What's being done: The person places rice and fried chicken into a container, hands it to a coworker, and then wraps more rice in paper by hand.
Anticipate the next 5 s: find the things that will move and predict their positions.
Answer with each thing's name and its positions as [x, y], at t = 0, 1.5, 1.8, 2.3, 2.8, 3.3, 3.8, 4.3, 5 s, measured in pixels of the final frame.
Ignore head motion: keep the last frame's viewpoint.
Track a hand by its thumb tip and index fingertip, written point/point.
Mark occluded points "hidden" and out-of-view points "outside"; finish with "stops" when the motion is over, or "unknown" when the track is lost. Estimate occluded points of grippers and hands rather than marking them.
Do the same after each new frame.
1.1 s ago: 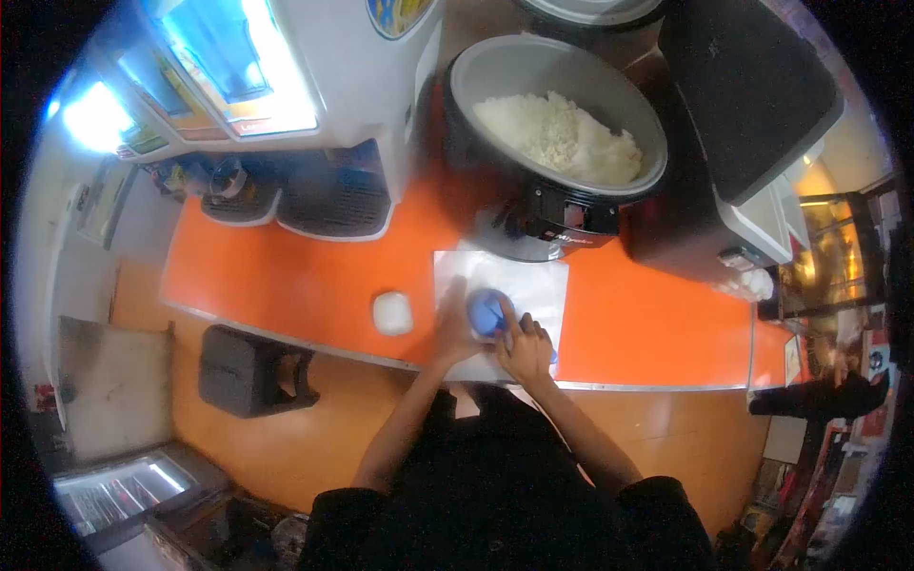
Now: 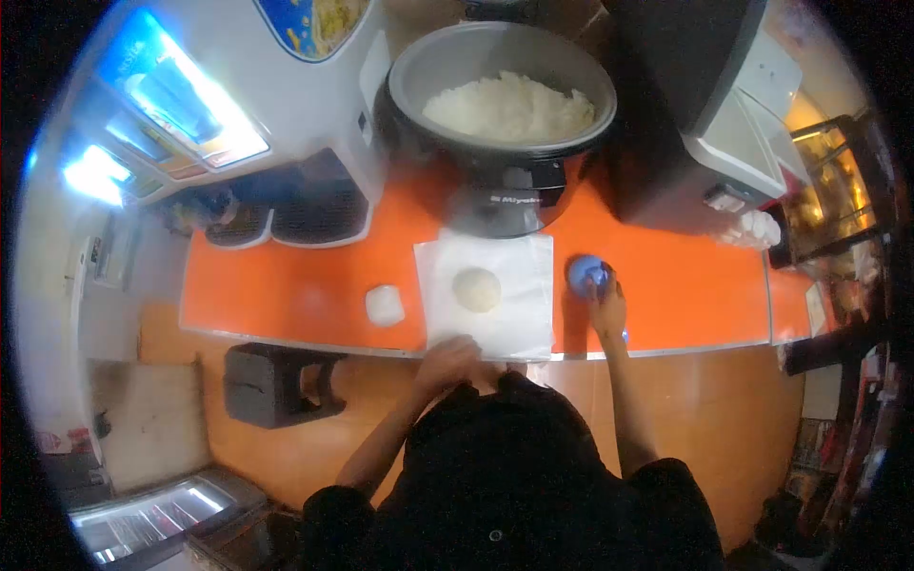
white wrapping paper sheet: [486, 297] [483, 293] [485, 310] [494, 318] [489, 311] [498, 306] [492, 309] [489, 304] [488, 313]
left hand: [474, 363]/[476, 353] [423, 288]/[429, 293] [438, 304]/[431, 319] [440, 338]/[460, 352] [434, 304]/[442, 286] [490, 296]/[497, 285] [498, 334]/[501, 308] [465, 322]/[465, 314] [464, 314]/[464, 311]
right hand: [591, 280]/[607, 264] [539, 266]/[542, 261] [544, 279]/[548, 268] [505, 330]/[492, 302] [502, 333]/[488, 302] [506, 331]/[492, 305] [510, 328]/[504, 313] [526, 316]/[519, 300] [511, 307]/[513, 300]

